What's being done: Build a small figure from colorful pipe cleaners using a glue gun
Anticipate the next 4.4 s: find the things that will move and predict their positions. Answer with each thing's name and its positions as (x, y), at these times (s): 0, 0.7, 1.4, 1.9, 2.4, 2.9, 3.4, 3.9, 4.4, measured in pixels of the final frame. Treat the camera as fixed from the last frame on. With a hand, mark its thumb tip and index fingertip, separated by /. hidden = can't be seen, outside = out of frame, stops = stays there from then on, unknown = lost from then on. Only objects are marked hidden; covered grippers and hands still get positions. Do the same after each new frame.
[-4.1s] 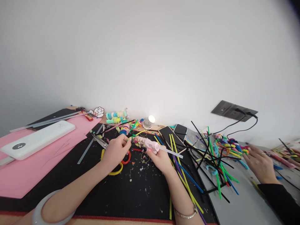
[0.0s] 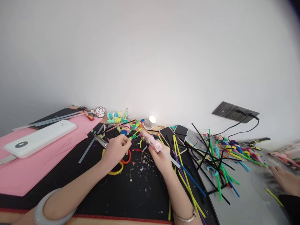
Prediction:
pink glue gun: (151, 141) (160, 137) (149, 140) (152, 141) stops
yellow and green pipe cleaner piece: (134, 136) (139, 172) (140, 145) (141, 145) (142, 149) (144, 154) (144, 146) (140, 141) (142, 147)
left hand: (131, 139)/(126, 146) (137, 172)/(133, 174) (137, 143)/(130, 149) (140, 144)/(134, 150) (139, 149)/(135, 154) (140, 153)/(140, 160) (141, 146)/(140, 149) (137, 140)/(136, 146) (137, 145)/(136, 148)
right hand: (150, 146)/(150, 148) (160, 143)/(162, 136) (142, 154)/(147, 151) (147, 150)/(149, 158) (149, 147)/(150, 156) (152, 142)/(153, 152) (152, 143)/(152, 150) (145, 151)/(146, 157) (146, 149)/(146, 157)

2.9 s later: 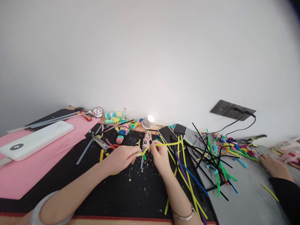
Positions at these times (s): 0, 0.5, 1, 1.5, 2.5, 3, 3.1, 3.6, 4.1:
yellow and green pipe cleaner piece: (143, 153) (143, 145) (139, 141) (140, 146) (144, 145) (138, 142) (138, 142) (141, 149) (144, 149)
left hand: (139, 153)/(138, 159) (139, 145)/(139, 149) (135, 140)/(134, 145) (135, 145)/(135, 148) (138, 146)/(136, 153) (133, 141)/(129, 147) (132, 142)/(129, 148) (136, 150)/(136, 155) (138, 149)/(137, 154)
right hand: (151, 141)/(152, 152) (150, 142)/(151, 149) (143, 150)/(145, 156) (145, 149)/(145, 156) (150, 142)/(150, 148) (143, 152)/(142, 157) (143, 152)/(142, 157) (147, 146)/(146, 154) (150, 142)/(150, 146)

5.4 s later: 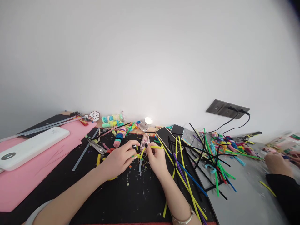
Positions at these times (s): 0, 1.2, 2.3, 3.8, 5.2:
yellow and green pipe cleaner piece: (140, 156) (135, 147) (141, 150) (140, 151) (138, 157)
left hand: (134, 155)/(134, 161) (128, 147)/(126, 154) (132, 149)/(132, 154) (136, 146)/(138, 151) (140, 154)/(138, 157)
right hand: (147, 146)/(145, 152) (140, 155)/(140, 162) (149, 144)/(148, 153) (144, 147)/(146, 154) (142, 149)/(143, 156)

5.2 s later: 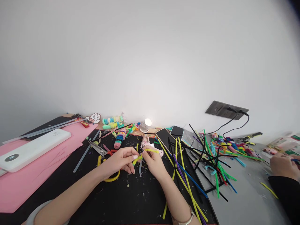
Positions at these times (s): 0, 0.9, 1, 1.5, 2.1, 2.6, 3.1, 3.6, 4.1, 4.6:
red and yellow handled scissors: (105, 154) (105, 154) (105, 154) (105, 154) (110, 164) (114, 159) (134, 152) (153, 147) (144, 152) (144, 151)
yellow and green pipe cleaner piece: (138, 158) (138, 157) (138, 148) (123, 133) (125, 131) (118, 129) (113, 124) (126, 133) (130, 139) (131, 139)
left hand: (140, 156)/(138, 159) (140, 157)/(137, 157) (138, 153)/(135, 153) (127, 138)/(124, 137) (124, 137)/(122, 136) (120, 135)/(116, 133) (117, 132)/(113, 131) (125, 137)/(122, 137) (128, 143)/(127, 141) (130, 144)/(130, 144)
right hand: (142, 150)/(143, 157) (141, 151)/(141, 158) (143, 149)/(143, 154) (152, 147)/(149, 144) (113, 174)/(119, 160) (124, 177)/(128, 173) unknown

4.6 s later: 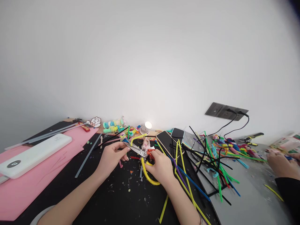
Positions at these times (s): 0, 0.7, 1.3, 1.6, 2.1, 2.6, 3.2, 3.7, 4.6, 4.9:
red and yellow handled scissors: (145, 155) (144, 155) (147, 153) (127, 163) (117, 167) stops
yellow and green pipe cleaner piece: (131, 142) (131, 142) (124, 141) (130, 147) (136, 151) (137, 154) stops
left hand: (130, 148)/(130, 148) (131, 148)/(130, 147) (125, 141)/(123, 140) (125, 148)/(127, 147) (134, 152)/(133, 151) (138, 154)/(136, 156) stops
right hand: (146, 162)/(150, 159) (146, 163)/(149, 161) (148, 159)/(151, 160) (132, 174)/(134, 167) (142, 155)/(139, 153) (143, 155)/(142, 159) (142, 155)/(142, 160) (141, 155)/(142, 160) stops

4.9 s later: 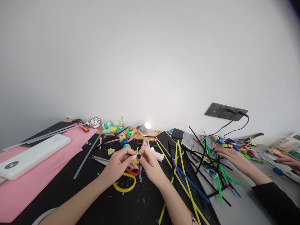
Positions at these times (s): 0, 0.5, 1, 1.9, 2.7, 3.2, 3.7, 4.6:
yellow and green pipe cleaner piece: (137, 156) (137, 155) (137, 155) (137, 155) (133, 152) (137, 151) (140, 151) (139, 152)
left hand: (137, 156)/(135, 158) (134, 157)/(136, 162) (134, 155)/(135, 160) (133, 156)/(136, 161) (130, 147)/(129, 146) (134, 151)/(135, 149) (129, 146)/(130, 148) (129, 147)/(127, 152)
right hand: (138, 155)/(140, 159) (138, 156)/(140, 160) (138, 155)/(140, 159) (138, 156)/(140, 160) (138, 155)/(139, 159) (141, 154)/(142, 160) (146, 153)/(149, 158) (145, 154)/(147, 159)

